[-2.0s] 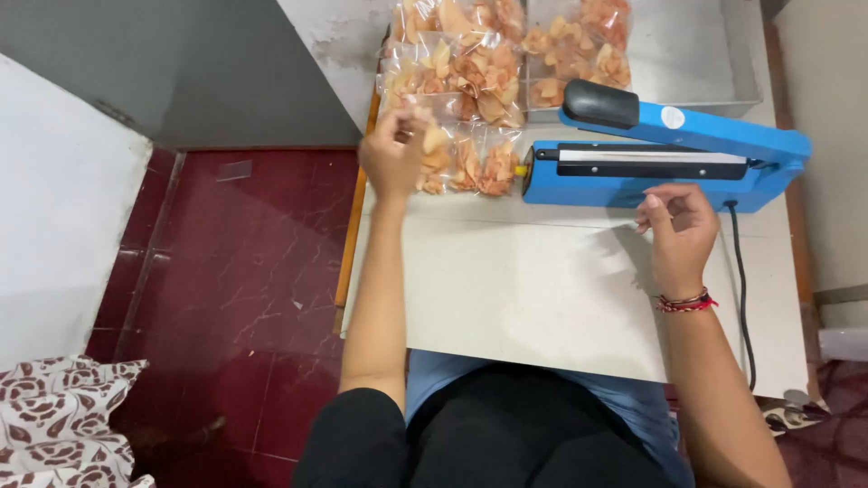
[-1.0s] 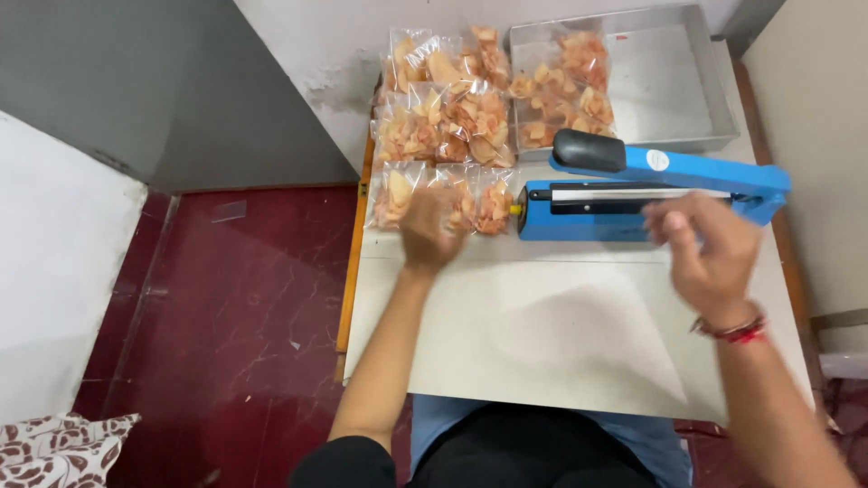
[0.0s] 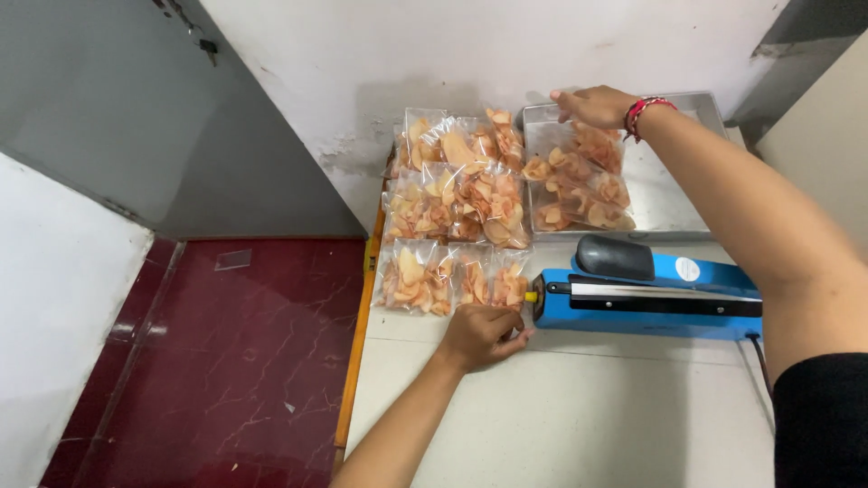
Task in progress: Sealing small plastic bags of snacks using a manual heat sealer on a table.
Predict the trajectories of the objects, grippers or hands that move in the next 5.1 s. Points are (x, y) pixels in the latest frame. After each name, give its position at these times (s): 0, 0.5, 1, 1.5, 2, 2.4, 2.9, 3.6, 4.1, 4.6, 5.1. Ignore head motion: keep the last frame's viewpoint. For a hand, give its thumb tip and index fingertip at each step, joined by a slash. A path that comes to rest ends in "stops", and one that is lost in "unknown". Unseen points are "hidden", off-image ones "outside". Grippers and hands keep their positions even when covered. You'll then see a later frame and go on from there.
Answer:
small clear bag of orange chips: (597, 140) (625, 76) (678, 370) (621, 363) (609, 362) (610, 365) (619, 362) (632, 341) stops
left hand: (531, 329)/(514, 333) (529, 327)/(525, 318) (657, 424)/(609, 320) (628, 380)/(624, 356) (617, 366)/(611, 352) (616, 355)/(619, 357) (620, 352)/(617, 349) (634, 327)/(628, 353) (633, 320)/(631, 342) (630, 317)/(633, 331) (603, 320)/(605, 353)
right hand: (550, 89)/(558, 124) (686, 22)/(647, 34) (720, 396)/(709, 329) (644, 355)/(647, 342) (636, 347)/(633, 347) (639, 343)/(638, 341) (648, 336)/(645, 332) (686, 215)/(672, 239) (652, 240)/(683, 277) (646, 238)/(695, 288) (646, 238)/(695, 287)

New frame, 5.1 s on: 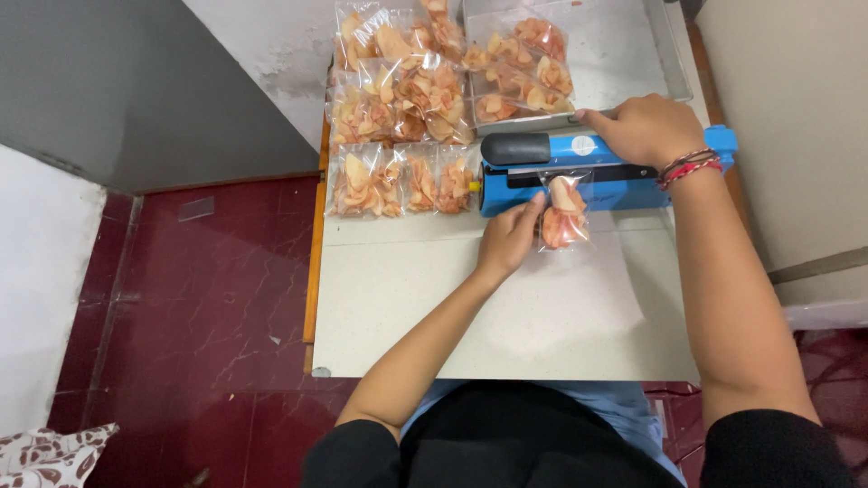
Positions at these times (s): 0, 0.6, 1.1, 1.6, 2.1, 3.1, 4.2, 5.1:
left hand: (540, 194)/(546, 229) (522, 205)/(504, 163) (526, 201)/(516, 161) stops
right hand: (579, 109)/(627, 157) (588, 115)/(617, 154) (586, 118)/(617, 163) (585, 118)/(610, 157) (585, 117)/(609, 149) (587, 114)/(617, 163) (586, 115)/(610, 155) (585, 116)/(610, 154)

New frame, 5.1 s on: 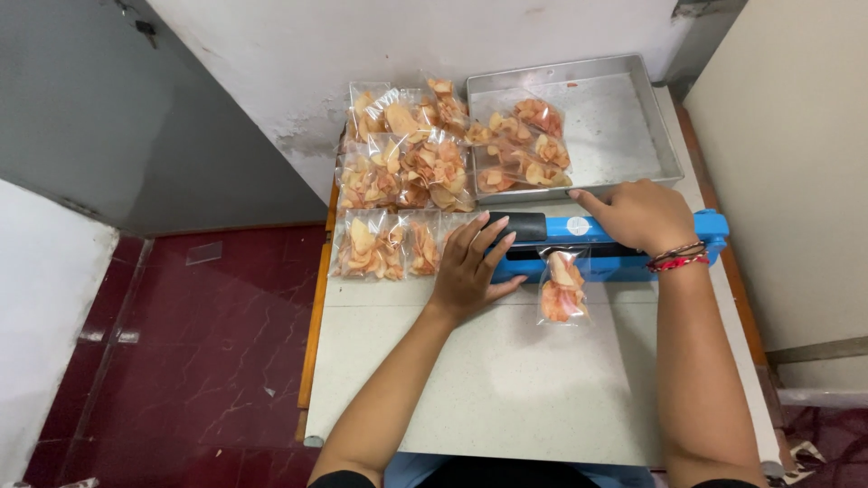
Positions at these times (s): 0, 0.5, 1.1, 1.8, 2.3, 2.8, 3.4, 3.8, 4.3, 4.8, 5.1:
left hand: (526, 271)/(517, 234) (527, 270)/(517, 235) (527, 270)/(517, 235) (525, 272)/(518, 245) (576, 304)/(594, 292) (576, 301)/(589, 289) (565, 307)/(585, 299) (568, 294)/(585, 298) (563, 292)/(581, 294) (564, 296)/(578, 297) (562, 305)/(578, 311)
right hand: (580, 193)/(605, 227) (582, 190)/(606, 221) (581, 193)/(608, 226) (575, 189)/(636, 228) (575, 190)/(635, 233) (583, 182)/(626, 232) (591, 179)/(594, 201) (575, 174)/(581, 185) (571, 213)/(557, 222) (573, 213)/(562, 222) (611, 127)/(609, 128)

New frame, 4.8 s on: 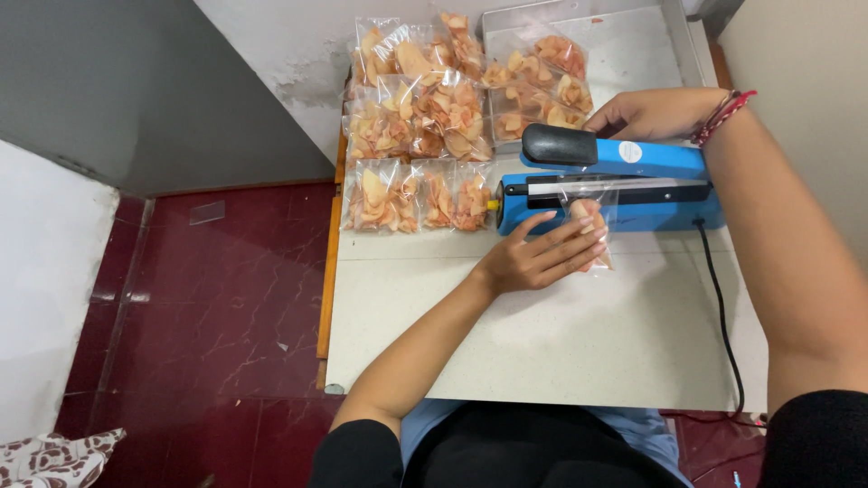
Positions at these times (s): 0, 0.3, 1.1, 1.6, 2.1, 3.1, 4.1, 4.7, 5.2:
small clear bag of orange chips: (589, 226) (591, 231) (603, 255) (604, 250) (603, 257) (595, 237) stops
left hand: (587, 245)/(604, 245) (585, 254)/(603, 259) (597, 291)/(614, 282) (594, 281)/(615, 278) (588, 268)/(605, 265) (578, 249)/(594, 235) (579, 238)/(594, 227) (577, 240)/(593, 227) (576, 246)/(593, 227)
right hand: (598, 159)/(585, 169) (651, 57)/(649, 59) (615, 232)/(600, 223) (612, 225)/(600, 225) (619, 223)/(611, 230) (684, 204)/(673, 200) (601, 117)/(619, 166) (587, 133)/(650, 155) (592, 131)/(649, 168)

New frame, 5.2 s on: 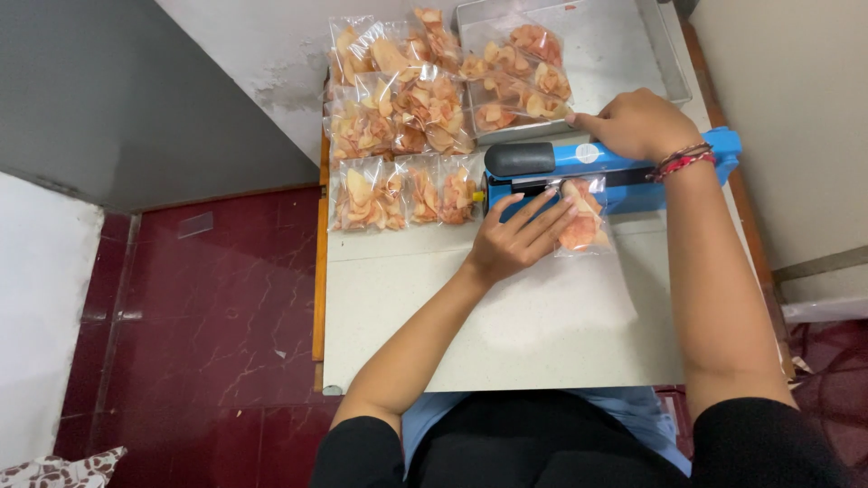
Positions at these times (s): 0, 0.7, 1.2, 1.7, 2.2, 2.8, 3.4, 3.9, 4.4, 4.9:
left hand: (560, 229)/(575, 209) (543, 218)/(541, 184) (537, 213)/(526, 179) (537, 213)/(526, 180) (534, 216)/(536, 185) (579, 233)/(593, 227) (576, 235)/(593, 230) (576, 237)/(588, 234) stops
right hand: (569, 114)/(627, 147) (580, 116)/(601, 150) (571, 111)/(632, 150) (573, 113)/(629, 155) (572, 112)/(630, 152) (572, 112)/(632, 150) (586, 99)/(609, 142) (583, 104)/(621, 150) (576, 110)/(627, 153) (573, 112)/(632, 148)

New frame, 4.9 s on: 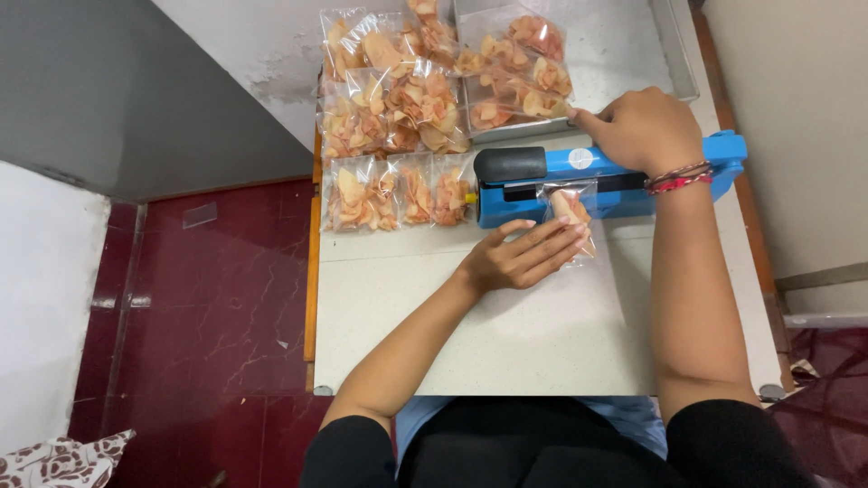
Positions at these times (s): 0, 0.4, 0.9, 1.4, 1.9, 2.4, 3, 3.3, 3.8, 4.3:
small clear bag of orange chips: (571, 222) (571, 223) (570, 222) (570, 222) (570, 222) (579, 234) (577, 233) (572, 226) (564, 241) (566, 244)
left hand: (568, 249)/(584, 239) (569, 246)/(585, 238) (567, 245)/(583, 239) (568, 243)/(581, 242) (562, 252)/(576, 252) (551, 283)/(581, 266) (555, 280)/(579, 270) (570, 287)/(538, 234) (564, 261)/(543, 217) (567, 266)/(547, 220)
right hand: (570, 111)/(632, 151) (570, 110)/(630, 152) (570, 109)/(629, 152) (573, 109)/(631, 150) (594, 88)/(645, 127) (602, 163)/(603, 158) (593, 193)/(588, 206) (590, 200)/(584, 210) (567, 202)/(563, 206) (569, 201)/(569, 212)

